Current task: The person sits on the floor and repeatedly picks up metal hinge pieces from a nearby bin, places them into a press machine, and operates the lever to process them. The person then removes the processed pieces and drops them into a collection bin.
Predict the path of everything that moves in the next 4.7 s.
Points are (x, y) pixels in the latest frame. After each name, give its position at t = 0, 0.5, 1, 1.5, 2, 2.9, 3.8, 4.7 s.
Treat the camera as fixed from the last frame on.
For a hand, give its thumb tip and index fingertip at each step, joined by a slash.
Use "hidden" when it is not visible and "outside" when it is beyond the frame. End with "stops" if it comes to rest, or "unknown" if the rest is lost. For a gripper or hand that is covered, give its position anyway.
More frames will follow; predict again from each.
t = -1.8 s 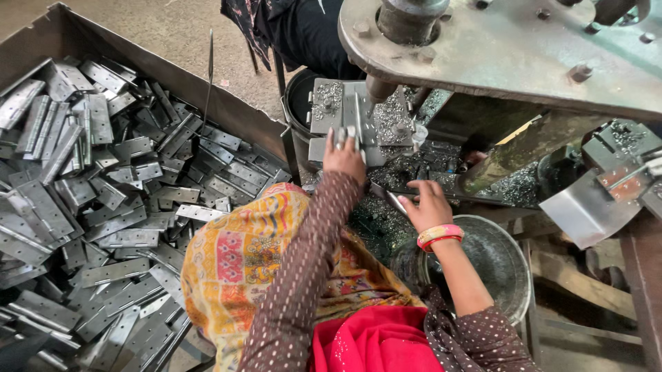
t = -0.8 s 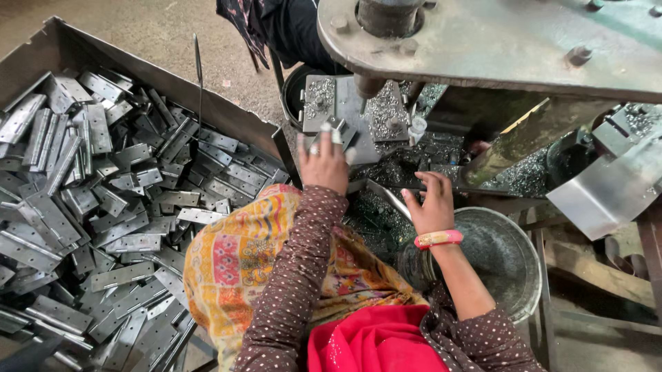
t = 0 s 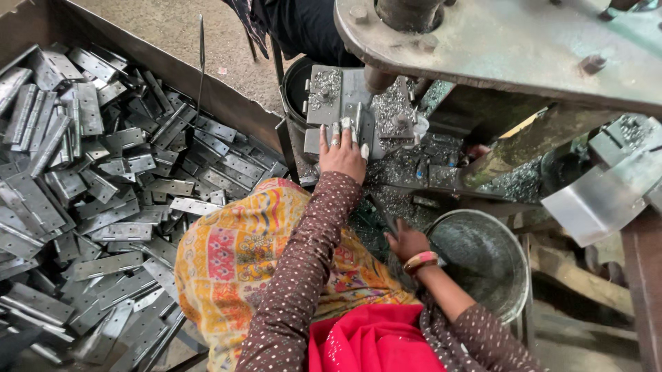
metal press lever handle: (389, 222) (391, 217) (395, 209) (395, 206) (392, 208) (391, 191) (395, 203) (391, 200)
steel hinge: (358, 122) (359, 111) (360, 101) (357, 91) (356, 85) stops
steel hinge: hidden hidden hidden hidden hidden hidden (187, 256) (357, 134)
left hand: (359, 155)/(351, 143) (362, 136)/(355, 132) (362, 135)/(359, 137) (358, 132)/(353, 136) (298, 147)/(297, 134) (235, 274)/(241, 276) (180, 289)/(178, 279) (362, 174)/(352, 161)
right hand: (388, 237)/(400, 226) (392, 229)/(405, 222) (394, 224)/(408, 217) (394, 224)/(409, 218) (389, 220)/(405, 212) (388, 206)/(407, 200) (392, 218)/(408, 209) (388, 221)/(405, 212)

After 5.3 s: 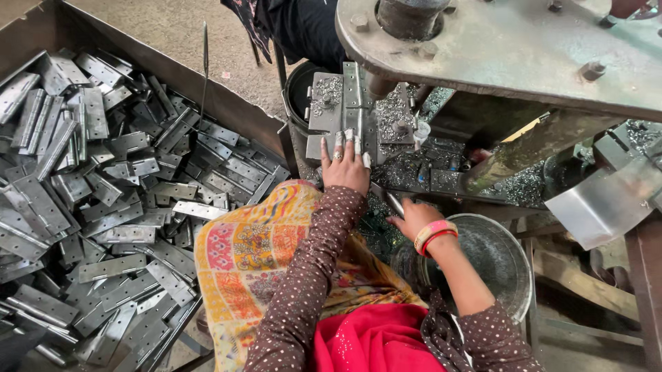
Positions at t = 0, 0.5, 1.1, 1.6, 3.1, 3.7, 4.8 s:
metal press lever handle: (394, 204) (398, 211) (396, 206) (396, 206) (395, 203) (393, 217) (390, 218)
steel hinge: (359, 129) (360, 127) (359, 109) (357, 97) (345, 136) (358, 130) (356, 118)
left hand: (363, 164)/(356, 154) (358, 163)/(354, 158) (360, 147)/(356, 147) (356, 140)/(352, 143) (344, 152)/(332, 138) (359, 156)/(353, 145) (357, 155)/(351, 151)
right hand: (392, 222)/(409, 214) (396, 226)/(411, 218) (397, 226)/(411, 218) (396, 225)/(410, 220) (403, 202)/(414, 190) (391, 231)/(404, 215) (389, 232)/(400, 225)

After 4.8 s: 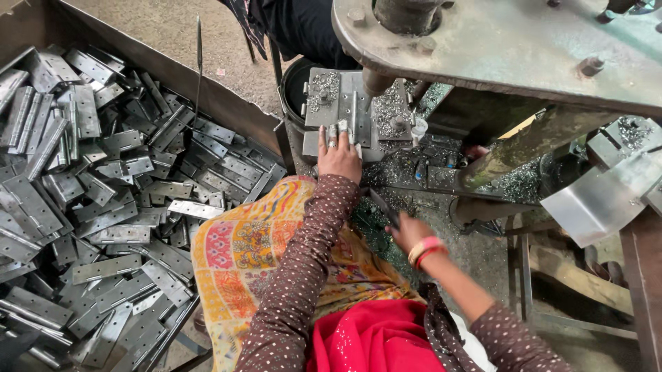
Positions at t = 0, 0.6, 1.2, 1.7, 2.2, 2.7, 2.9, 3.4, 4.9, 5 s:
metal press lever handle: (389, 214) (387, 223) (387, 227) (387, 193) (382, 187) (386, 187) (387, 186) (386, 188) (391, 202) (391, 202)
steel hinge: (354, 114) (354, 101) (354, 92) (351, 85) stops
steel hinge: hidden hidden hidden hidden (144, 250) (154, 246) (145, 259) (141, 264) (221, 195) (276, 167)
left hand: (354, 151)/(348, 148) (359, 136)/(353, 137) (351, 127)/(349, 128) (263, 180)/(254, 163) (167, 256)/(153, 254) (165, 260)/(148, 257) (161, 266)/(138, 268) (160, 270)/(131, 272) (205, 202)/(194, 191) (257, 180)/(254, 160)
right hand: (388, 228)/(398, 221) (384, 231)/(397, 226) (386, 235)/(397, 228) (393, 200)/(406, 193) (394, 194)/(405, 189) (398, 193)/(408, 189) (396, 195)/(407, 190) (396, 196)/(406, 191) (391, 211)/(401, 202) (390, 211)/(401, 201)

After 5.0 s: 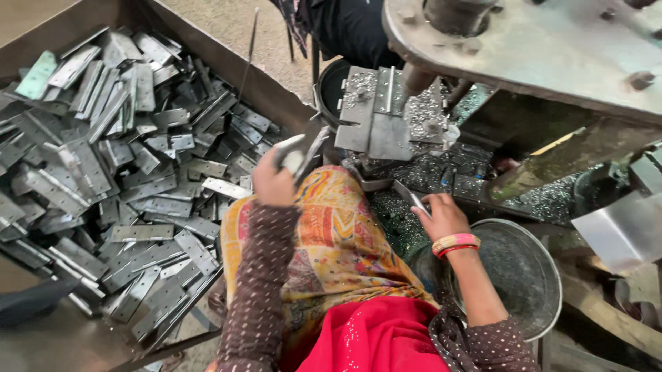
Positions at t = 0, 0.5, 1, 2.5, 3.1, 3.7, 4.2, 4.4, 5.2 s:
metal press lever handle: (416, 200) (416, 203) (406, 219) (406, 222) (421, 197) (414, 194) (411, 192) (412, 210) (407, 216)
steel hinge: (311, 153) (384, 139) (386, 121) (389, 89) (391, 154) (375, 128) (386, 125) (387, 123) (385, 112)
left hand: (293, 163)/(291, 144) (384, 171)/(376, 159) (381, 157)/(377, 149) (383, 123)/(378, 128) (390, 171)/(386, 163) (376, 137)/(373, 120) (387, 149)/(380, 141) (384, 147)/(380, 138) (383, 147)/(378, 149)
right hand: (414, 209)/(426, 201) (410, 211)/(425, 200) (402, 234)/(414, 227) (405, 230)/(419, 227) (424, 192)/(438, 179) (422, 192)/(436, 176) (418, 202)/(430, 187) (409, 224)/(422, 207) (405, 229)/(416, 223)

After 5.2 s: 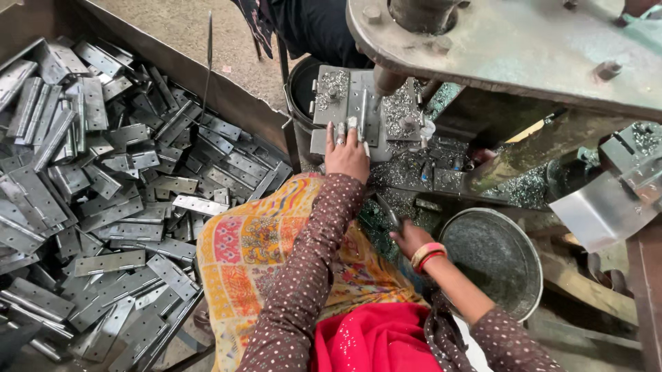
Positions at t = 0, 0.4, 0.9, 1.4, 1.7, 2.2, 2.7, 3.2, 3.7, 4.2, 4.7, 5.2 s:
metal press lever handle: (392, 217) (391, 226) (393, 225) (393, 195) (391, 193) (392, 196) (398, 208) (397, 208) (397, 206) (391, 220) (391, 228) (393, 229)
steel hinge: (363, 114) (365, 105) (365, 89) stops
steel hinge: hidden hidden hidden hidden (147, 262) (155, 257) (246, 164) (350, 139) (364, 145) (361, 132) (363, 130) (361, 116)
left hand: (363, 151)/(358, 153) (368, 148)/(363, 150) (364, 130)/(359, 133) (243, 200)/(232, 182) (152, 265)/(151, 264) (166, 266)/(165, 264) (236, 197)/(235, 182) (346, 164)/(331, 146) (373, 167)/(357, 163) (363, 156)/(356, 148) (362, 155)/(356, 147) (361, 140)/(356, 138)
right hand: (391, 231)/(401, 224) (389, 243)/(401, 237) (392, 238)/(404, 234) (397, 206)/(410, 195) (398, 206)/(411, 196) (390, 206)/(404, 193) (393, 218)/(405, 205) (393, 222)/(406, 206) (391, 224)/(410, 210) (389, 235)/(402, 230) (388, 243)/(400, 237) (390, 237)/(405, 233)

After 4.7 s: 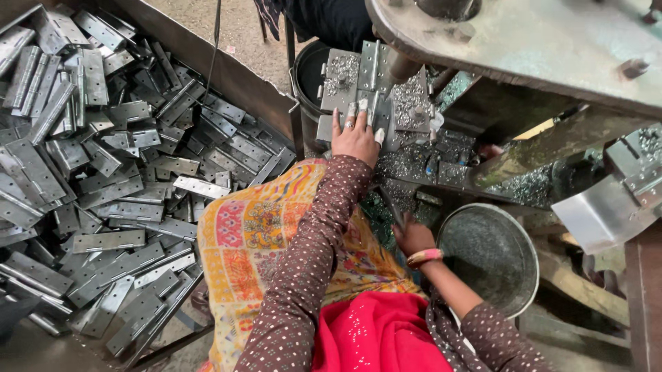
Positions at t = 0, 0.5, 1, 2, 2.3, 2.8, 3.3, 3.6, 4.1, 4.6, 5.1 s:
metal press lever handle: (395, 215) (397, 216) (395, 207) (400, 189) (400, 210) (396, 213) (401, 187) (412, 195) (407, 194) (404, 189) (393, 208)
steel hinge: (373, 113) (372, 98) (372, 86) (375, 89) (375, 82) (375, 73) (374, 99) (383, 146) (352, 113) (374, 113) (370, 113)
left hand: (371, 139)/(365, 130) (371, 123)/(365, 120) (379, 121)/(370, 128) (373, 127)/(368, 126) (369, 109)/(364, 117) (372, 99)/(363, 105) (372, 143)/(365, 145) (377, 167)/(376, 158) (373, 132)/(368, 127) (376, 147)/(366, 138) (367, 141)/(360, 139)
right hand: (392, 230)/(403, 224) (394, 224)/(409, 220) (396, 221)/(412, 215) (399, 207)/(415, 198) (396, 223)/(412, 218) (394, 224)/(408, 218) (410, 189)/(423, 175) (419, 182)/(436, 167) (414, 183)/(428, 169) (410, 189)/(424, 174) (393, 226)/(407, 214)

